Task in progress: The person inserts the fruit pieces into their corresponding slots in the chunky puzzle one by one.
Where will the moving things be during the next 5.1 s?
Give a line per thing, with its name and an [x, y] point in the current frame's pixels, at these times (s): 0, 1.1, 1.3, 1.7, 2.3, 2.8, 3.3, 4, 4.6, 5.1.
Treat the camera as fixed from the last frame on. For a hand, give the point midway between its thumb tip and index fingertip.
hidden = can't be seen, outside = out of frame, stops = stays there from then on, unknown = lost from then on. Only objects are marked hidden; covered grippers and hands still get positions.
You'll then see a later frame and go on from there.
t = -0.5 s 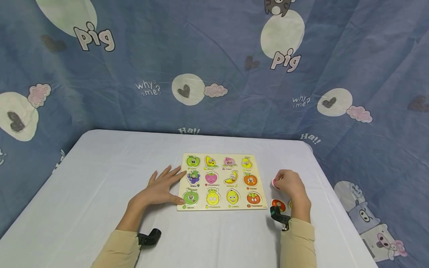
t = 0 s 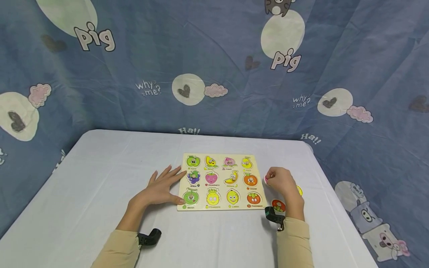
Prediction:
pink strawberry puzzle piece: [267, 179] [253, 177] [249, 176] [242, 176] [232, 177] [224, 175] [217, 175] [211, 176] stops
right hand: [261, 180] [246, 177] [243, 176] [237, 176] [227, 176] [219, 175] [213, 175] [206, 177] stops

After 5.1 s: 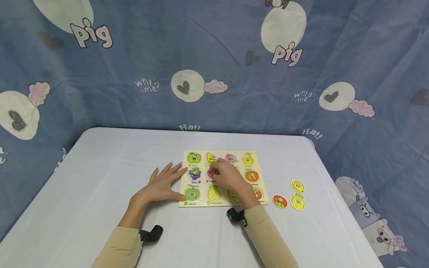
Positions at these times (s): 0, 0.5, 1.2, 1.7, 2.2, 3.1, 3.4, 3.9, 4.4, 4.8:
right hand: [206, 173] [213, 168] [225, 167] [235, 165] [245, 165] [259, 166] [265, 166] [272, 168] [279, 171] [285, 173]

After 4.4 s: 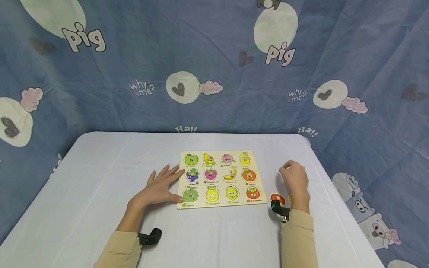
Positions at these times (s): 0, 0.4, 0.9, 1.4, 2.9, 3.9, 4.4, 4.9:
yellow lemon puzzle piece: [295, 184] [295, 184] [295, 184] [292, 184] [278, 178] [262, 176] [257, 177] [249, 178]
right hand: [276, 169] [281, 171] [286, 177] [287, 182] [274, 176] [259, 176] [254, 178] [246, 180]

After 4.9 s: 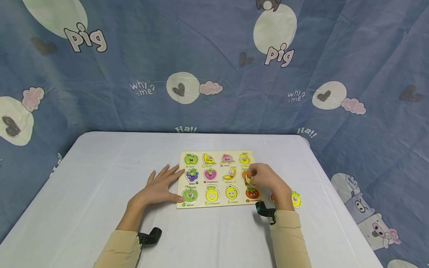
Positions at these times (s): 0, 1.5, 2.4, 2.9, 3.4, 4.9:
yellow lemon puzzle piece: [249, 178] [231, 188] [230, 192] stops
right hand: [246, 180] [229, 189] [226, 191] [225, 191] [227, 188] [260, 189]

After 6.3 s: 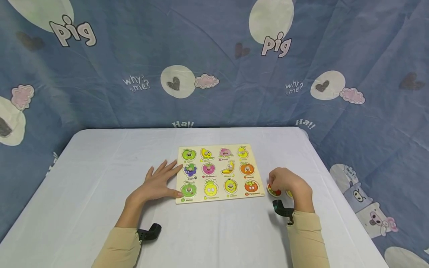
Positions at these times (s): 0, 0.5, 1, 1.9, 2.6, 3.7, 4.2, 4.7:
red-orange persimmon puzzle piece: [274, 190] [270, 188] [264, 188] [255, 186] stops
right hand: [267, 188] [263, 186] [258, 185] [249, 183] [243, 183] [247, 185] [251, 184] [260, 182]

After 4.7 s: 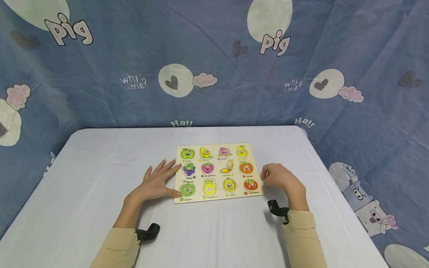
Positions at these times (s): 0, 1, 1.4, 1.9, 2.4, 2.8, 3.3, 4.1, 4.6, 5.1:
yellow pineapple puzzle piece: [294, 190] [294, 190] [294, 190] [293, 191] [292, 190] [288, 187] [280, 183] [267, 180] [258, 181] [250, 182]
right hand: [259, 181] [278, 183] [287, 185] [289, 189] [290, 187] [285, 183] [274, 181] [261, 179] [253, 180] [245, 180]

